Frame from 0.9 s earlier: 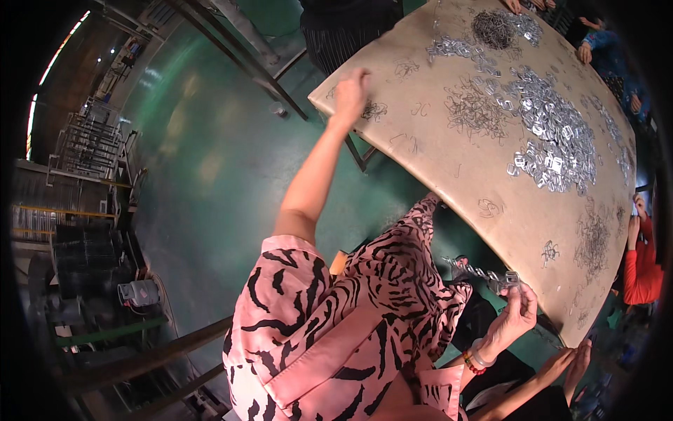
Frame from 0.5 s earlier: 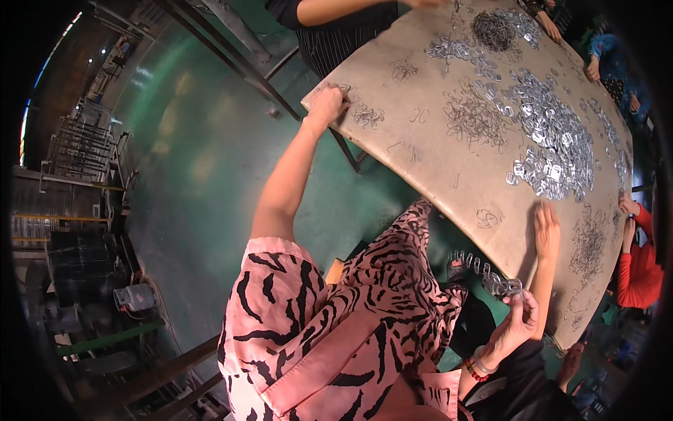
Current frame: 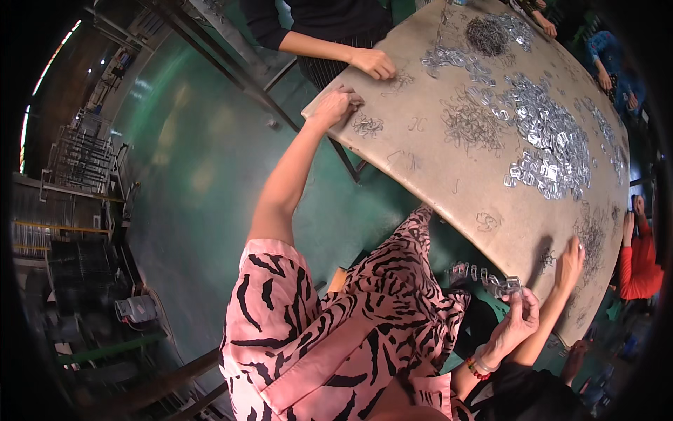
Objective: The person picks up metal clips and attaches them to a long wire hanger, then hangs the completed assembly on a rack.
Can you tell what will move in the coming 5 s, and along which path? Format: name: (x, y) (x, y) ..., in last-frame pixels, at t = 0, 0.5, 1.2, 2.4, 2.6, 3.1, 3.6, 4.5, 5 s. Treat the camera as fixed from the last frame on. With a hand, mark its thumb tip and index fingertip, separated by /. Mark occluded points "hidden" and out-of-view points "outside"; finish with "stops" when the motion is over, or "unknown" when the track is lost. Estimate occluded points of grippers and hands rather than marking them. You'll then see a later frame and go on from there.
chain of linked metal clips: (487, 277) (487, 278) (498, 283) (485, 283) (488, 286) (519, 275) (503, 273) (497, 284) (511, 295)
left hand: (351, 107)/(352, 100) (435, 143)/(436, 140) (515, 272)/(519, 268) (486, 278)/(491, 277) (490, 280)/(495, 280) (514, 276)/(515, 272) (512, 180)/(516, 171) (498, 133)/(498, 132) (516, 293)/(522, 290)
right hand: (518, 293)/(523, 288) (507, 290)/(514, 283) (509, 281)/(516, 276) (515, 190)/(516, 186) (525, 211)/(528, 206) (523, 282)/(529, 280) (516, 288)/(523, 286) (505, 290)/(511, 284) (521, 298)/(528, 293)

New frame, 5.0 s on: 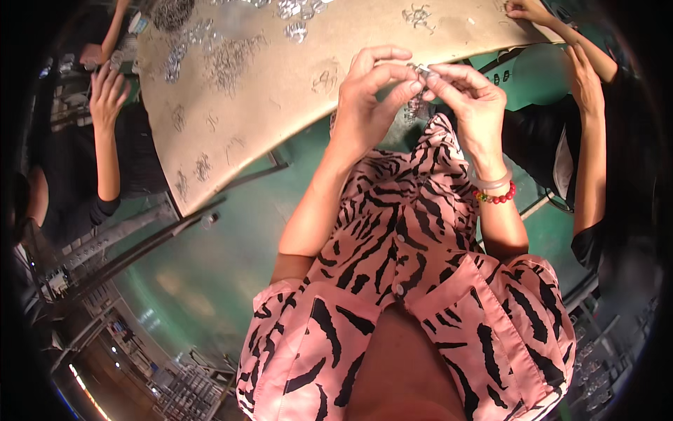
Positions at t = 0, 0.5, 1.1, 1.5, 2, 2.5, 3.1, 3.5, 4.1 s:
chain of linked metal clips: (417, 95) (401, 84) (400, 118) (398, 105) (394, 87) (400, 93) (403, 95) (415, 77) (395, 82)
silver metal clip: hidden hidden hidden (356, 30) (368, 23) (402, 56) (401, 66) (409, 67) (403, 79)
left hand: (417, 87)/(416, 78) (394, 68)/(396, 62) (394, 125)/(396, 119) (396, 106)/(397, 98) (388, 82)/(388, 78) (398, 88)/(396, 81) (402, 90)/(401, 84) (409, 86)/(406, 82) (297, 29)/(293, 31)
right hand: (432, 81)/(431, 68) (418, 66)/(409, 53) (305, 41)/(300, 25) (358, 30)/(351, 23) (378, 24)/(369, 15) (403, 61)/(394, 52) (412, 65)/(407, 53) (427, 71)/(423, 59) (416, 79)/(414, 71)

